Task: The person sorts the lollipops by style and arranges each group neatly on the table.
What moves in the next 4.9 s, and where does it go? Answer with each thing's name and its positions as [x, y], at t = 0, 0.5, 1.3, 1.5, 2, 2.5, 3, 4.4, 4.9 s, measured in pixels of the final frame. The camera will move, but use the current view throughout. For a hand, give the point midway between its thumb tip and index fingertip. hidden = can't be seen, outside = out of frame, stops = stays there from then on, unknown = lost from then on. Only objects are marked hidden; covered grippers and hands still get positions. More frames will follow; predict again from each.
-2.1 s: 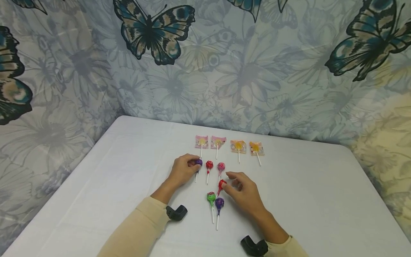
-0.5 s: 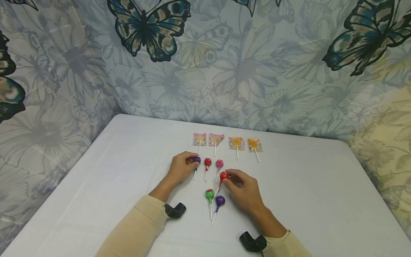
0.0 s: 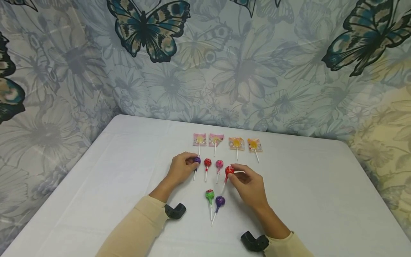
red round lollipop: [229, 171] [240, 164] [241, 155] [239, 154] [236, 159] [234, 163] [233, 164] stops
right hand: [235, 171] [246, 163] [248, 153] [245, 152] [243, 156] [241, 162] [240, 163] stops

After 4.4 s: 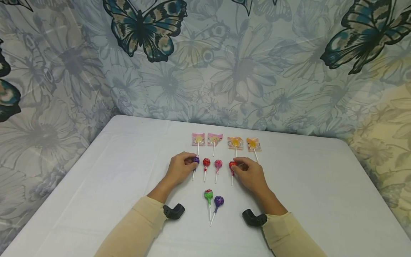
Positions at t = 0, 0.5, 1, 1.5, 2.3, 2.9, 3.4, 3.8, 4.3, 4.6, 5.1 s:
right hand: [239, 164] [238, 165] [238, 165] [239, 163] [252, 165] [251, 184] [238, 190] [233, 193] [224, 199] [222, 203] [223, 206]

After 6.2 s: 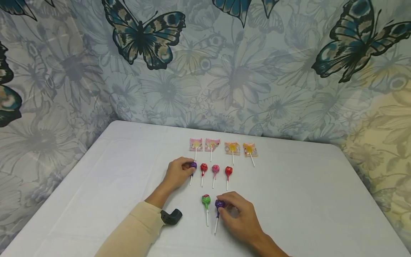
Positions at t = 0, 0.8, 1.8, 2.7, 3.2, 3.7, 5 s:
purple round lollipop: [219, 206] [223, 201] [242, 182] [246, 169] [245, 168] [244, 169] [242, 173]
right hand: [224, 205] [228, 201] [247, 181] [252, 168] [252, 167] [250, 167] [248, 171]

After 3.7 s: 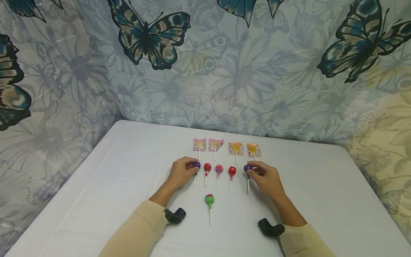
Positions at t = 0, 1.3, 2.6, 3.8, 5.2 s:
right hand: [254, 168] [252, 171] [255, 167] [242, 184] [212, 200]

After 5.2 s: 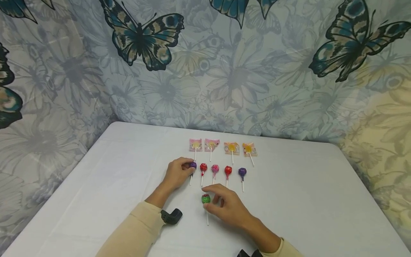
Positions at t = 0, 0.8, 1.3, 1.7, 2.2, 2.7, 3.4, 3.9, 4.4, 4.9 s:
green round lollipop: [206, 200] [207, 204] [207, 202] [212, 195] [230, 180] [244, 172] [260, 163] [261, 165] [257, 169] [256, 172]
right hand: [208, 199] [208, 205] [209, 203] [214, 195] [232, 180] [249, 171] [265, 162] [265, 162] [263, 168] [262, 169]

